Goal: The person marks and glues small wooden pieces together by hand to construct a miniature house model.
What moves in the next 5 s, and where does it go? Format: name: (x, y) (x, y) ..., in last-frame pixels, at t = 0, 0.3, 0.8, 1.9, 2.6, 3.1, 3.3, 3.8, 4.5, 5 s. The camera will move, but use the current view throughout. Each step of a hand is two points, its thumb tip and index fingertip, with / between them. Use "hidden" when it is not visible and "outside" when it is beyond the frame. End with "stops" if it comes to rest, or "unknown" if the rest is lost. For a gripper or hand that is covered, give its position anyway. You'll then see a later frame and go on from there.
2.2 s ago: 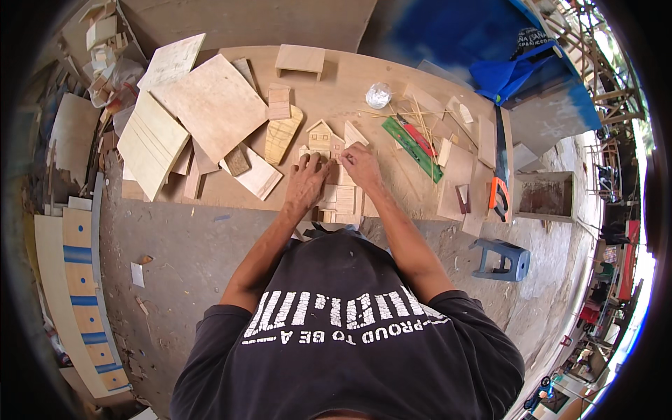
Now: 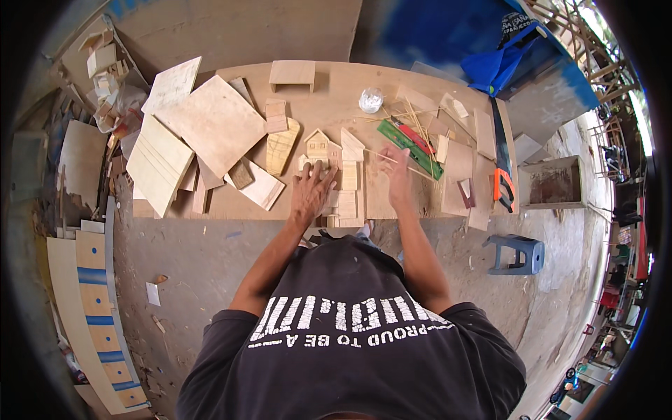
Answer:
thin bamboo stick: (399, 164) (383, 158) (360, 160) stops
right hand: (401, 148)/(386, 148) (358, 150)/(351, 155) (345, 159)/(343, 160) stops

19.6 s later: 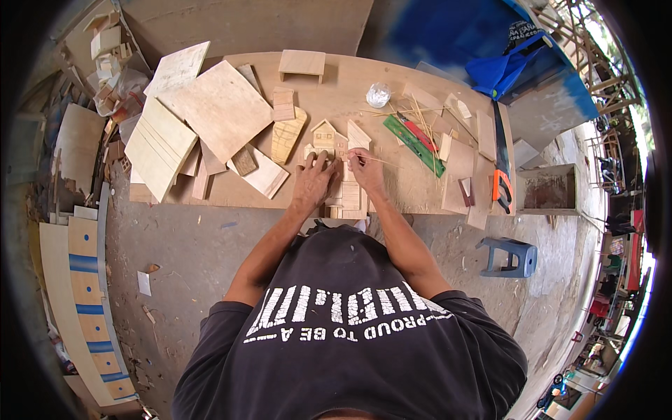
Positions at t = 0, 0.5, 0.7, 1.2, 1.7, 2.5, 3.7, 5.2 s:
thin bamboo stick: (368, 159) (392, 160) (421, 181) (407, 224) (388, 166) (401, 173) (367, 158) (368, 157)
left hand: (336, 176)/(338, 160) (331, 173)/(331, 161) (295, 178)/(293, 177) (288, 217)/(285, 228) (319, 234)/(322, 239) (289, 257)/(286, 260) (340, 176)/(344, 152) (340, 177)/(345, 153)
right hand: (351, 154)/(348, 154) (373, 149)/(370, 147) (408, 170)/(402, 168) (404, 225)/(405, 232) (391, 181)/(396, 176) (396, 181)/(397, 177) (352, 151)/(352, 152) (352, 151)/(351, 150)

